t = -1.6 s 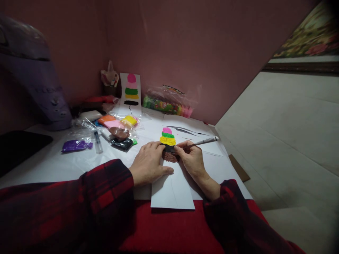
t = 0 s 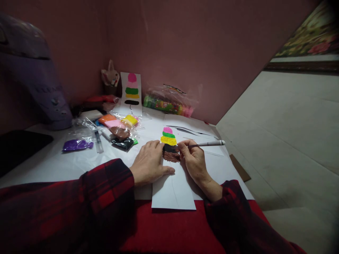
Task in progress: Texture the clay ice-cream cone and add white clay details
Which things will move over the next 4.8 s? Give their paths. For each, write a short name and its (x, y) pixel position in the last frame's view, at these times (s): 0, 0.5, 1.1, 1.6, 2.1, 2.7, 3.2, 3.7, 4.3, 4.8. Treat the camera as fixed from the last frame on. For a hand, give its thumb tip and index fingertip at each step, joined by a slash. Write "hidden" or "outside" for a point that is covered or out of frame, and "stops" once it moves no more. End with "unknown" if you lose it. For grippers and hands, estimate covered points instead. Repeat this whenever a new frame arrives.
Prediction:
white pen-shaped craft tool: (201, 145) (202, 145) (200, 151) (157, 132) (153, 132) (155, 134) (153, 132) (156, 134) stops
left hand: (175, 169)/(167, 150) (171, 158)/(170, 143) (174, 158)/(180, 156) (164, 140)/(167, 147) (161, 141)/(164, 146) (162, 145)/(165, 146) (161, 143)/(164, 145) (161, 143)/(165, 145) stops
right hand: (180, 142)/(179, 148) (181, 142)/(179, 153) (175, 152)/(177, 155) (179, 146)/(181, 145) (177, 143)/(178, 150) (176, 145)/(178, 151) stops

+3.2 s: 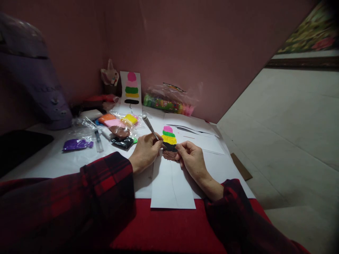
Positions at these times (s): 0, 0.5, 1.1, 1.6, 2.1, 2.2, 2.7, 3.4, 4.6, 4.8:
right hand: (176, 144)/(178, 151) (175, 144)/(177, 151) (175, 145)/(177, 151) (175, 145)/(177, 152) (175, 146)/(176, 152) (175, 146)/(176, 153) (175, 147)/(176, 154) (174, 147)/(176, 155) (170, 152)/(170, 158) (169, 152)/(170, 158)

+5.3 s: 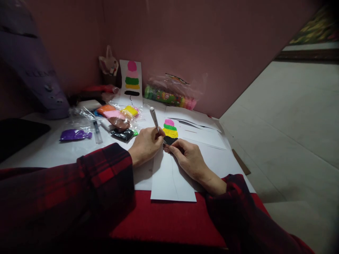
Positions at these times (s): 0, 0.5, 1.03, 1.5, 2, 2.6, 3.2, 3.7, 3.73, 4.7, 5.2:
white pen-shaped craft tool: (157, 126) (157, 125) (157, 126) (158, 128) (155, 126) (150, 122) (149, 121) (159, 128) (160, 129) (192, 127) (191, 128)
left hand: (159, 137)/(164, 137) (160, 137)/(164, 137) (160, 137)/(164, 138) (161, 138)/(165, 139) (162, 134)/(164, 138) (158, 130)/(160, 134) (160, 128)/(160, 136) (172, 139)/(173, 142) (172, 139)/(173, 141) (178, 169)/(172, 153) (178, 169)/(171, 153)
right hand: (169, 146)/(170, 151) (169, 148)/(169, 151) (168, 149)/(170, 151) (168, 150)/(169, 151) (168, 150)/(169, 152) (175, 139)/(177, 149) (188, 129)/(187, 144) (174, 143)/(170, 144) (174, 143)/(171, 146) (180, 141)/(182, 145) (180, 143)/(181, 147)

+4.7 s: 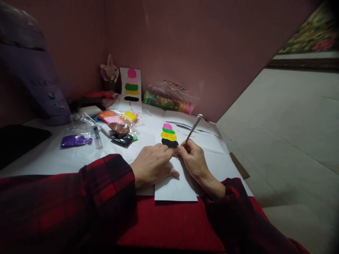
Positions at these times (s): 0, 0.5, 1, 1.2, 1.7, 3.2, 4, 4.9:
left hand: (178, 174)/(171, 158) (177, 174)/(170, 158) (178, 173)/(170, 158) (178, 174)/(170, 159) (177, 173)/(170, 158) (177, 172)/(170, 159) (176, 172)/(168, 160) (173, 166)/(166, 159)

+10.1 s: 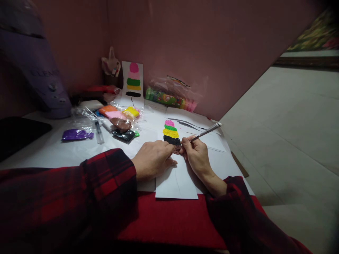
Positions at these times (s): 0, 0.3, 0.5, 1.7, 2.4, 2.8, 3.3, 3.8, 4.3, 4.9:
right hand: (182, 137)/(183, 144) (183, 136)/(183, 145) (182, 137)/(182, 146) (184, 137)/(184, 146) (182, 138)/(182, 147) (182, 138)/(182, 147) (181, 138)/(181, 148) (179, 140)/(179, 149) (177, 144)/(177, 152) (179, 140)/(178, 152)

